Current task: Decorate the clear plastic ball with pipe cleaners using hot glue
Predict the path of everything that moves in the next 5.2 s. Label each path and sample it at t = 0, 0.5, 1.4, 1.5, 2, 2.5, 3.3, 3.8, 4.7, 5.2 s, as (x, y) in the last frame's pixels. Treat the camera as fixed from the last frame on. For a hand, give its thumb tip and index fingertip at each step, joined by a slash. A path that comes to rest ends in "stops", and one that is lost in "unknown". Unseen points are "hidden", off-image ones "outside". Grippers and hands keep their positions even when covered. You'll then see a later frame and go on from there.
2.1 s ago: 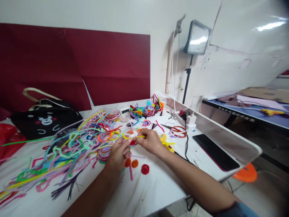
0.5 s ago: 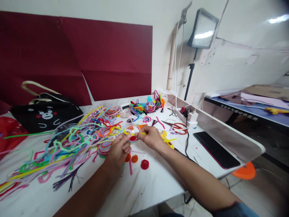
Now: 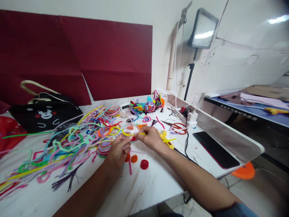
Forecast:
right hand: (135, 135)/(139, 137) (136, 135)/(139, 137) (133, 134)/(140, 126) (134, 134)/(139, 127) (134, 135)/(140, 129) (135, 135)/(140, 129) (135, 135)/(141, 131) (137, 134)/(141, 139) stops

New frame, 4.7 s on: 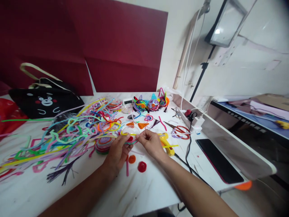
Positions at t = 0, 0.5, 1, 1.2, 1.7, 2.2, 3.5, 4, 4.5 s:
yellow pipe cleaner: (138, 135) (138, 135) (138, 135) (138, 135) (137, 136) (137, 136) (143, 133) stops
left hand: (132, 135)/(128, 137) (132, 136)/(128, 136) (126, 134)/(128, 133) (129, 136)/(128, 136) (133, 137)/(129, 137) stops

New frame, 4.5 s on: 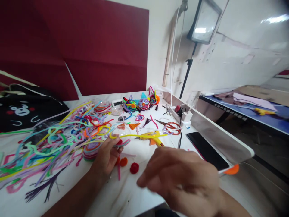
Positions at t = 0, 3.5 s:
yellow pipe cleaner: (133, 136) (135, 143)

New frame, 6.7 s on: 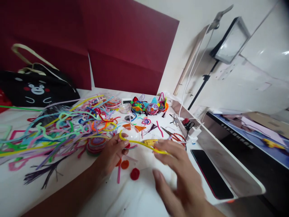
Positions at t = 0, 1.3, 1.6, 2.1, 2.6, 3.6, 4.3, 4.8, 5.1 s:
right hand: (156, 164)/(153, 150) (137, 144)/(138, 146) (137, 144)/(138, 147) (137, 143)/(139, 147) (138, 143)/(139, 148) (139, 143)/(140, 147) (141, 142)/(142, 145) stops

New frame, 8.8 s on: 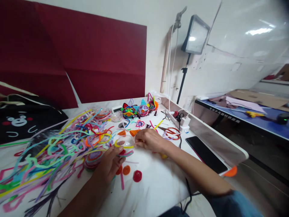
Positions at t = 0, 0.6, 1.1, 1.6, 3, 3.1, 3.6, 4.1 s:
right hand: (136, 145)/(137, 145) (135, 147)/(138, 145) (136, 148)/(138, 143) (134, 150)/(138, 146) (134, 151)/(140, 144) (134, 151)/(140, 145) (135, 148)/(138, 144) (156, 144)/(155, 140)

